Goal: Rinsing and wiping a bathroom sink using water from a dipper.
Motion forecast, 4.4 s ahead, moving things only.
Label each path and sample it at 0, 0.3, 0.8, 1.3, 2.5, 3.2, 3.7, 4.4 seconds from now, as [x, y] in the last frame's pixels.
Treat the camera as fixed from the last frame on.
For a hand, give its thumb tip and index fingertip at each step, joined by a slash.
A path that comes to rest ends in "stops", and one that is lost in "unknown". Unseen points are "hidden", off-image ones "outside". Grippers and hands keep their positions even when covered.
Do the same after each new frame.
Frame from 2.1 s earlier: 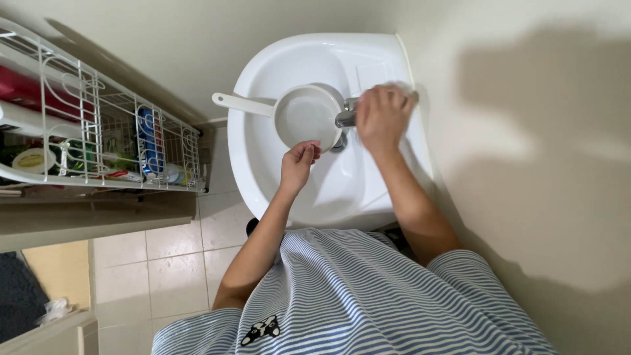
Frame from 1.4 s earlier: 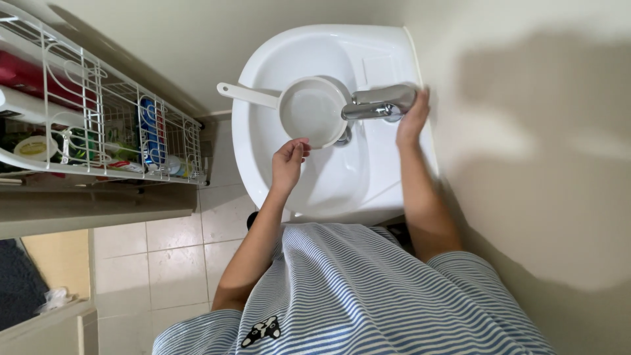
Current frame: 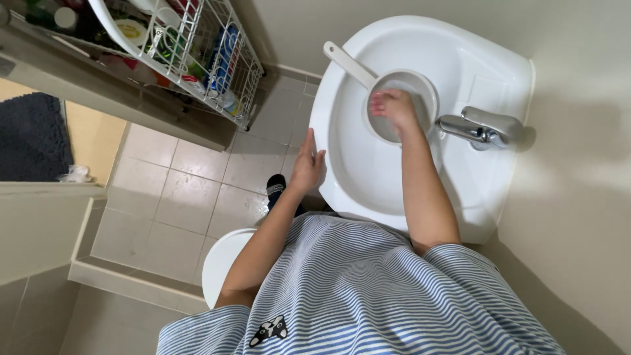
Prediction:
left hand: [323, 151]/[308, 128] [325, 149]/[309, 126] [325, 141]/[321, 117] [323, 131]/[322, 108] [294, 132]/[297, 125] [329, 139]/[332, 131] [343, 162]/[344, 159] [379, 182]/[381, 177]
right hand: [380, 95]/[374, 95] [388, 109]/[381, 110] [327, 117]/[323, 103] [334, 121]/[346, 116] [322, 174]/[346, 141] [326, 186]/[332, 155] [342, 164]/[351, 150] [386, 156]/[365, 147]

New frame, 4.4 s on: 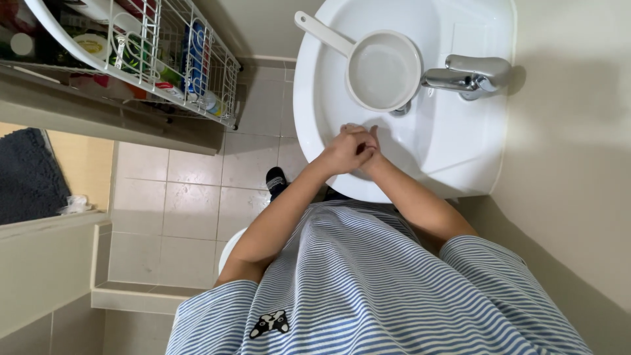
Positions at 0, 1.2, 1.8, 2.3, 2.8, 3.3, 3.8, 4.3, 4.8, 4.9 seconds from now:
left hand: [371, 153]/[372, 147] [381, 121]/[373, 120] [378, 119]/[367, 119] [354, 103]/[352, 98] [326, 94]/[328, 86] [310, 93]/[308, 77] [358, 72]/[362, 55] [382, 95]/[387, 81] [371, 97]/[376, 86] [376, 100]/[380, 91]
right hand: [376, 127]/[353, 122] [355, 142]/[356, 125] [355, 140]/[353, 121] [361, 111]/[357, 112] [366, 82]/[365, 91] [312, 110]/[318, 83] [320, 129]/[329, 113] [334, 146]/[349, 122] [348, 201]/[355, 159] [341, 197]/[350, 155]

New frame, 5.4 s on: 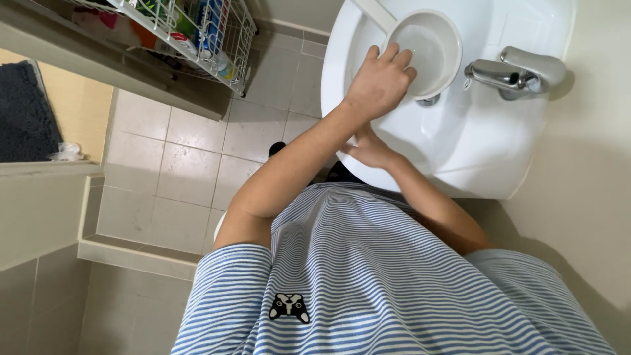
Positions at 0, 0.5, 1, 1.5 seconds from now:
left hand: [396, 83]/[400, 80] [392, 92]/[395, 94] [403, 86]/[418, 69] [361, 80]/[372, 47]
right hand: [334, 143]/[343, 114] [344, 120]/[353, 105] [373, 177]/[389, 146] [347, 133]/[352, 111]

